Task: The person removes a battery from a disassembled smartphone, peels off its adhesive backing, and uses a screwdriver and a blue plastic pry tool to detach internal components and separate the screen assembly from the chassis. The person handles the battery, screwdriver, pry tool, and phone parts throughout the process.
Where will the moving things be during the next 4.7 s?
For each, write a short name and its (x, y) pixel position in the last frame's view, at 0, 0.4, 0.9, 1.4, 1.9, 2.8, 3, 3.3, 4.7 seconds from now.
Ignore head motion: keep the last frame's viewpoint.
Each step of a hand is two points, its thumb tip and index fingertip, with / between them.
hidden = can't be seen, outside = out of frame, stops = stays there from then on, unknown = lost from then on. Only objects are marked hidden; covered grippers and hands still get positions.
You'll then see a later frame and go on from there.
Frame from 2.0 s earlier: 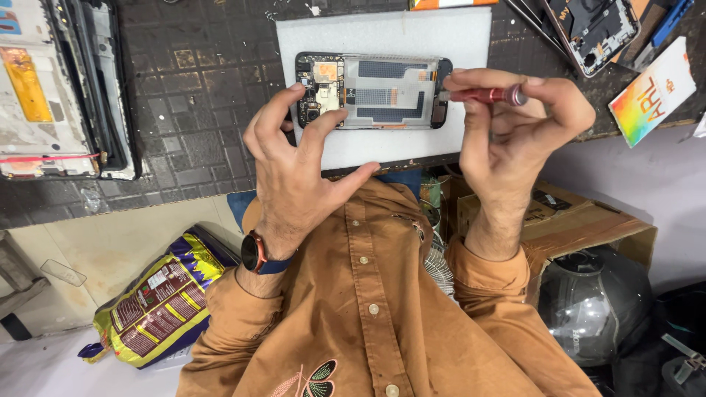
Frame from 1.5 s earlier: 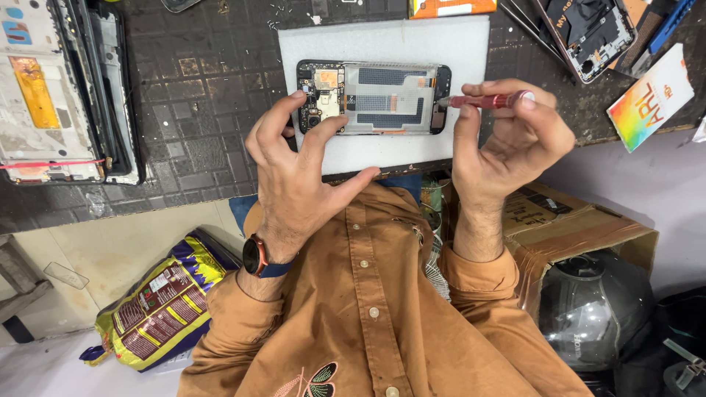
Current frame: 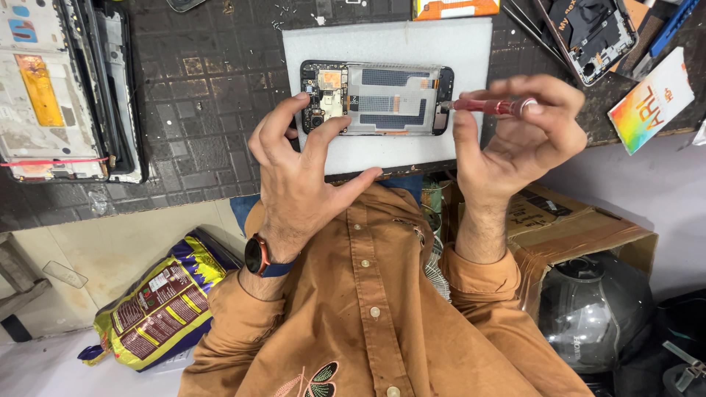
red precision screwdriver: (491, 106) (491, 112) (488, 101) (487, 103) (506, 121) (557, 93) (539, 92) (521, 88) (522, 61)
left hand: (376, 169)/(342, 122) (376, 169)/(342, 122) (376, 168)/(343, 122) (374, 165)/(342, 121) (392, 165)/(359, 117) (248, 64)/(250, 51) (246, 61)/(248, 44) (257, 62)/(245, 31) (403, 124)/(408, 117)
right hand: (468, 104)/(538, 106) (465, 107)/(539, 114) (469, 106)/(541, 101) (465, 106)/(540, 110) (484, 114)/(580, 105) (563, 90)/(592, 96) (536, 95)/(558, 106) (503, 92)/(517, 103) (661, 36)/(683, 35)

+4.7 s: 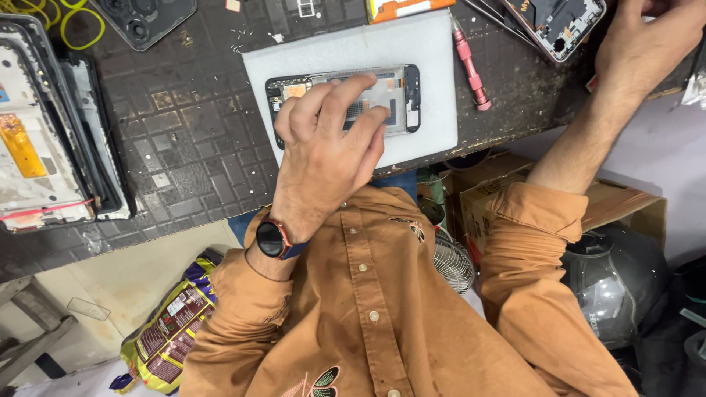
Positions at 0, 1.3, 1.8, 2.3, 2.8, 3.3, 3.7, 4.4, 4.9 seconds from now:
blue utility knife (pry tool): hidden (515, 61) (510, 50) (495, 60) (429, 37) (423, 40) (463, 25) (420, 50) (405, 51)
left hand: (373, 128)/(375, 121) (371, 134)/(373, 124) (376, 134)/(374, 121) (379, 132)/(373, 126) (378, 133)/(369, 138) stops
right hand: outside (466, 69)/(481, 51) (454, 57)/(469, 45) (442, 61)/(457, 51) (430, 30)/(437, 32) (430, 31)/(428, 41) (465, 38)/(449, 24) (418, 76)/(418, 59) (428, 71)/(423, 62)

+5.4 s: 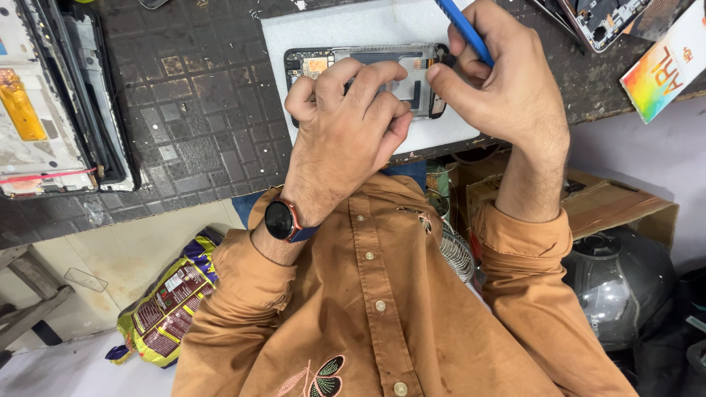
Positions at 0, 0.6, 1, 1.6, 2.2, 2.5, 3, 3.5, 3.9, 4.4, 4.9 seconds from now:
blue utility knife (pry tool): (464, 29) (525, 46) (418, 124) (681, 41) (676, 28) (682, 39) stops
black phone speaker module: (440, 81) (472, 86) (441, 99) (402, 117) (403, 115) (409, 143) (413, 152) (516, 82) (391, 3) outside outside
left hand: (399, 113)/(387, 118) (400, 110)/(395, 101) (397, 130)/(413, 100) (390, 120)/(408, 106) (387, 132)/(395, 130) (393, 154)/(393, 152) (411, 162)/(379, 152) (397, 160)/(377, 158) (384, 139)/(370, 144) (388, 122)/(370, 128) (396, 108)/(389, 96)
right hand: (435, 69)/(459, 53) (479, 86)/(503, 94) (396, 134)/(422, 122) (648, 78)/(665, 60) (674, 71)/outside (482, 124)/(518, 91) (430, 145)/(446, 141) (538, 95)/(545, 100) (427, 12)/(432, 7) (484, 7)/(485, 10) (449, 64)/(446, 60)

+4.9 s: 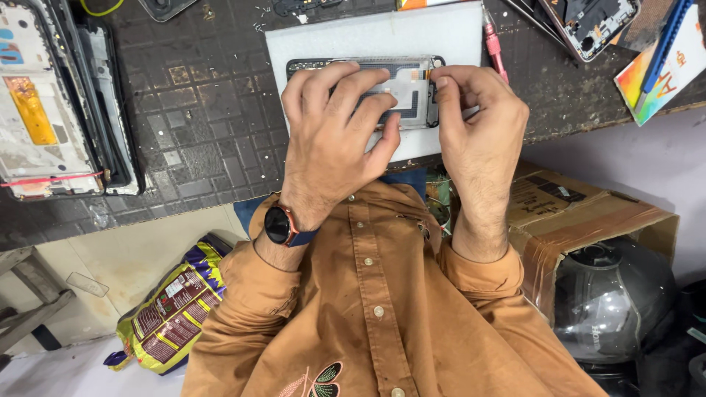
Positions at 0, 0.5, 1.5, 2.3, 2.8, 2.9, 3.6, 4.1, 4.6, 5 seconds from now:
blue utility knife (pry tool): (662, 50) (662, 50) (662, 50) (662, 50) (662, 50) outside outside (468, 158) (403, 121) (406, 121)
left hand: (394, 115)/(386, 104) (396, 122)/(388, 103) (309, 142)/(299, 79) (322, 112)/(320, 83) (306, 103)/(314, 81) (318, 103)/(322, 83) (303, 97)/(303, 85) (332, 87)/(327, 75) (347, 86)/(334, 76) (350, 85)/(340, 84)
right hand: (444, 74)/(441, 70) (460, 82)/(466, 71) (390, 140)/(421, 59) (346, 137)/(429, 91) (664, 63)/outside (655, 71)/(683, 65) outside (450, 122)/(458, 105) (387, 94)/(391, 77) (389, 95)/(390, 80)

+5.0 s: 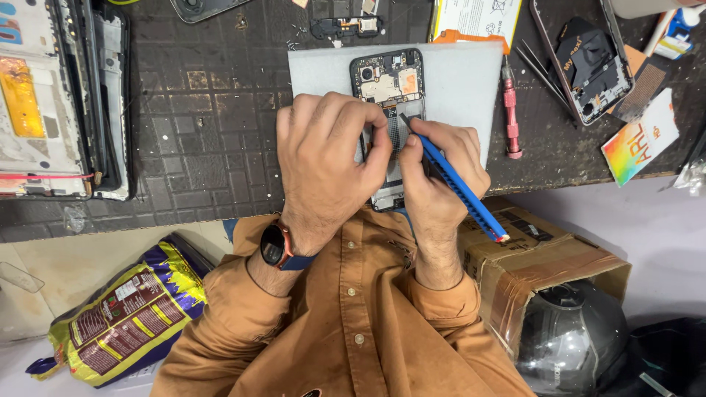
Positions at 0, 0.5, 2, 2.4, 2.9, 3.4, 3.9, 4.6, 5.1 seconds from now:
blue utility knife (pry tool): (460, 185) (455, 186) (446, 212) (443, 221) (443, 194) (433, 184) (420, 189) (417, 200) (410, 211)
left hand: (382, 124)/(374, 122) (383, 122)/(378, 121) (380, 118)/(377, 119) (378, 118)/(375, 118) (361, 125)/(370, 107) (358, 127)/(369, 106) (364, 116)/(363, 109) stops
right hand: (414, 138)/(419, 125) (412, 138)/(417, 128) (412, 164)/(417, 156) (411, 170)/(415, 162) (401, 144)/(408, 135) (394, 136)/(399, 126) (393, 138)/(396, 130) (395, 149)/(396, 141) (394, 159)/(396, 152)

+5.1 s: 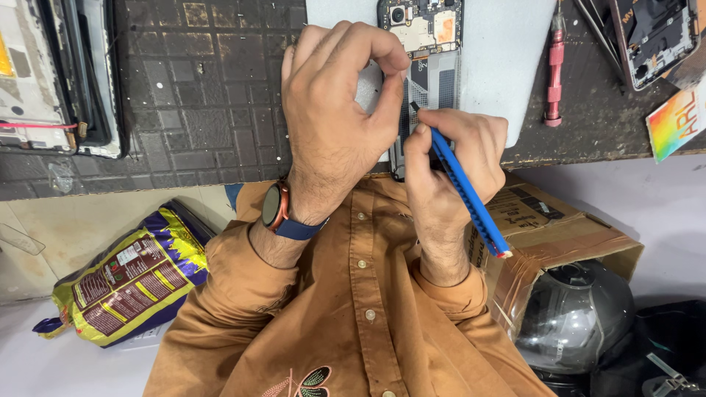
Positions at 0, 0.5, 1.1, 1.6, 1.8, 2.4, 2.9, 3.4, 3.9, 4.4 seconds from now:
blue utility knife (pry tool): (467, 187) (470, 198) (478, 193) (428, 110) (424, 107) (407, 108) (422, 122) (419, 136) (424, 182) (443, 232)
orange flex ribbon cable: hidden hidden hidden (422, 58) (422, 60) (416, 66) (417, 63) (418, 79) (421, 111) (429, 147)
right hand: (422, 125)/(427, 115) (424, 136)/(428, 128) (426, 139)/(435, 130) (438, 67)/(447, 55) (433, 63)/(438, 51) (447, 62)/(439, 48) (433, 63)/(440, 56) (449, 93)/(441, 82) (437, 131)/(440, 119) (443, 164)/(451, 159)

